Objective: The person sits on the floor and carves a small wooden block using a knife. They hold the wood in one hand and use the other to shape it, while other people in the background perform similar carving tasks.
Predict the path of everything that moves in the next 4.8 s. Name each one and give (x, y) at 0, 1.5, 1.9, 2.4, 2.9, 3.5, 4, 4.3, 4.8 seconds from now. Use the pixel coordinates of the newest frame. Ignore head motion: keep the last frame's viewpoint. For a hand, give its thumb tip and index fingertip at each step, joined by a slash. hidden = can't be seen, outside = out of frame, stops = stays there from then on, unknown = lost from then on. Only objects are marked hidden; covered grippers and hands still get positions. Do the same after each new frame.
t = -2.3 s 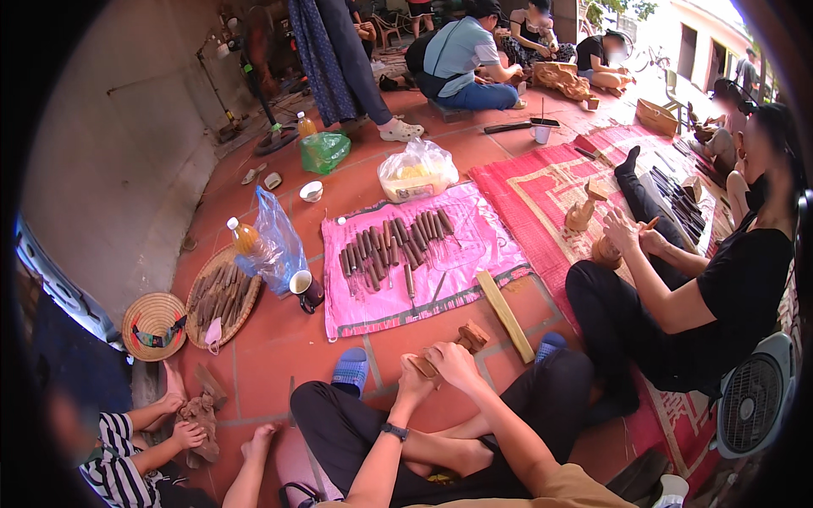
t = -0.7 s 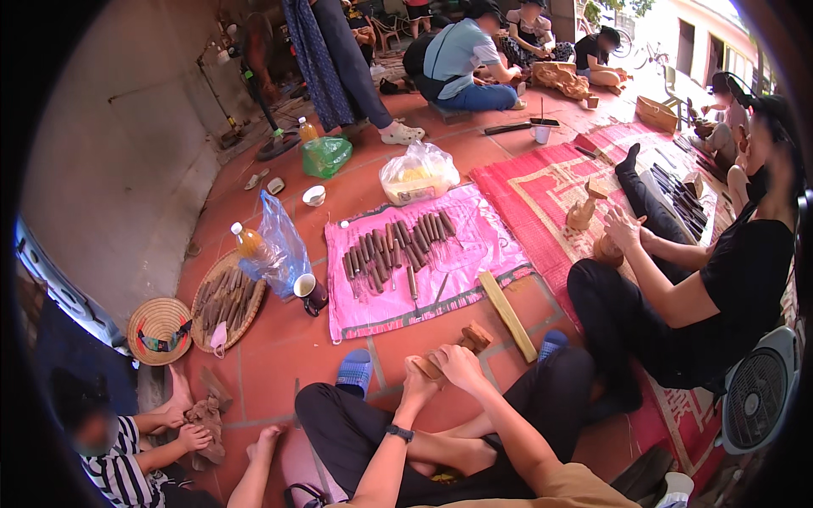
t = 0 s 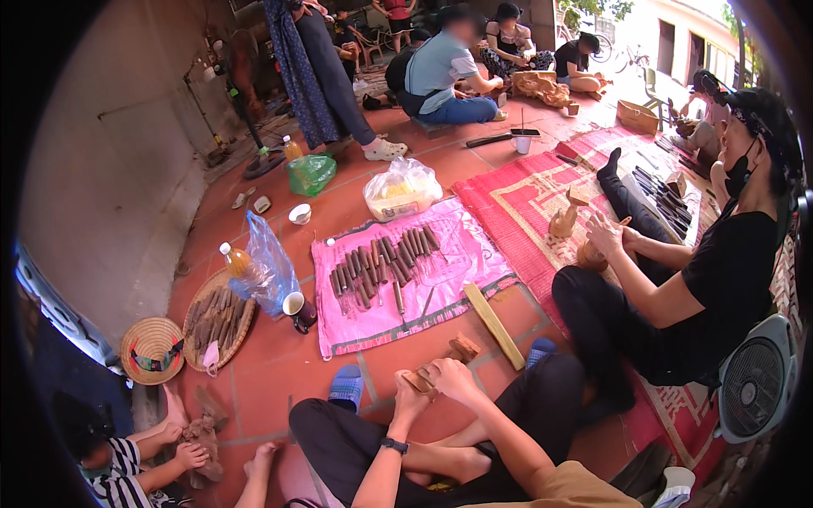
small carved wooden figurine: (440, 364) (441, 363) (442, 363) (440, 365) (441, 368) (448, 380) (439, 372) stops
small thin carving tool: hidden hidden hidden hidden hidden (451, 368) (461, 366) (435, 360) hidden
left hand: (439, 388)/(410, 375) (442, 388)/(411, 371) (440, 389)/(411, 372) (438, 390)/(409, 373) (438, 389)/(412, 372) (430, 389)/(428, 384) (423, 382)/(405, 371) (414, 369)/(409, 368) (409, 371)/(406, 370)
right hand: (430, 367)/(431, 372) (425, 363)/(429, 366) (423, 366)/(428, 370) (424, 368)/(428, 373) (427, 367)/(431, 371) (463, 367)/(454, 369) (469, 369)/(462, 364) (443, 364)/(438, 359) (423, 365)/(425, 368)

